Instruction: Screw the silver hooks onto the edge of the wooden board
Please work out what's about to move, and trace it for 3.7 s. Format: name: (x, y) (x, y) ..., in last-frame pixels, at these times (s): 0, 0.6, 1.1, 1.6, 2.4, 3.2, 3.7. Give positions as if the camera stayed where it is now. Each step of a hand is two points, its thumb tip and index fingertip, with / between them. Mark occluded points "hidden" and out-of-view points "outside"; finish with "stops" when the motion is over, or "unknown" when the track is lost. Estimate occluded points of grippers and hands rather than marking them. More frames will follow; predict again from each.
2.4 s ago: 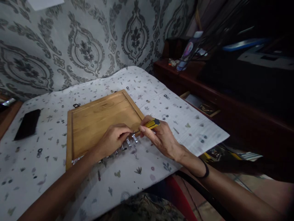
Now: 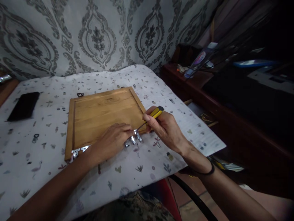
yellow and black screwdriver: (152, 117) (146, 118) (145, 115) (146, 118) stops
right hand: (142, 115)/(144, 123) (136, 120)/(139, 119) (135, 117)/(138, 113) (138, 115)/(140, 111) (139, 117)/(148, 107) (141, 116)/(143, 110) (143, 114)/(145, 106)

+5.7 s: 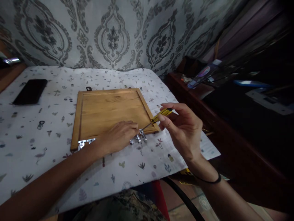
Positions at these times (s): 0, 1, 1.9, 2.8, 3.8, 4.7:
right hand: (156, 114)/(161, 107) (161, 113)/(163, 103) (156, 114)/(160, 107) (158, 114)/(160, 104) (159, 111)/(160, 108) (164, 92)/(151, 104)

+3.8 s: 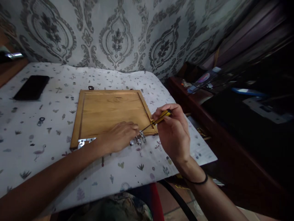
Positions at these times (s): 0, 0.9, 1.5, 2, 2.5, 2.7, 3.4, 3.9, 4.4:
yellow and black screwdriver: (158, 120) (156, 120) (155, 120) (155, 118) (153, 119) (152, 117) (155, 119) stops
right hand: (161, 114)/(162, 111) (167, 96)/(153, 106) (173, 95)/(157, 116) (157, 95)/(161, 100) (156, 101)/(160, 106) (155, 104)/(156, 108) (159, 114)/(160, 108) (159, 115)/(163, 105) (153, 118)/(156, 107)

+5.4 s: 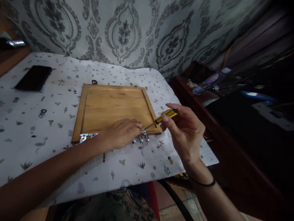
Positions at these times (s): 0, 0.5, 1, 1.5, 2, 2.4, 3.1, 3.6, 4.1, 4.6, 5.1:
yellow and black screwdriver: (162, 118) (163, 118) (163, 118) (165, 119) (166, 120) (165, 119) (165, 119) (166, 121) (164, 119) (174, 120) (157, 126)
right hand: (160, 115)/(164, 105) (163, 116)/(165, 103) (164, 115)/(169, 100) (165, 115)/(171, 103) (163, 115)/(169, 107) (164, 118)/(169, 108) (165, 117)/(168, 110) (160, 118)/(164, 112) (159, 119)/(165, 106) (170, 116)/(171, 113) (146, 127)/(149, 131)

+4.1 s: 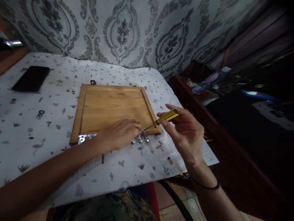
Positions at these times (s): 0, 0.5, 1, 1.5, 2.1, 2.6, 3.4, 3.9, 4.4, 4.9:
yellow and black screwdriver: (163, 119) (173, 120) (156, 127) (153, 126) (160, 127) (186, 118) (165, 119) (158, 118) stops
right hand: (158, 120)/(164, 106) (169, 116)/(170, 113) (146, 127)/(148, 131) (144, 129)/(147, 132) (148, 126)/(151, 131) (192, 90)/(189, 121) (165, 97)/(169, 121) (152, 113)/(155, 126) (169, 96)/(157, 113) (162, 104)/(158, 106)

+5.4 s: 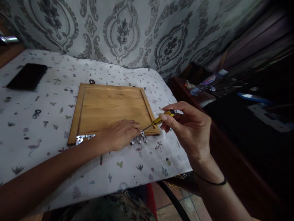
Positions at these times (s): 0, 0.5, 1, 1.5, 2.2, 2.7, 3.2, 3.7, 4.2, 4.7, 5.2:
right hand: (156, 115)/(162, 111) (158, 116)/(159, 110) (162, 114)/(164, 106) (162, 114)/(166, 102) (161, 115)/(162, 104) (163, 116)/(164, 107) (163, 114)/(165, 106) (162, 117)/(166, 107) (162, 117)/(164, 108) (160, 118)/(165, 111) (163, 116)/(167, 106)

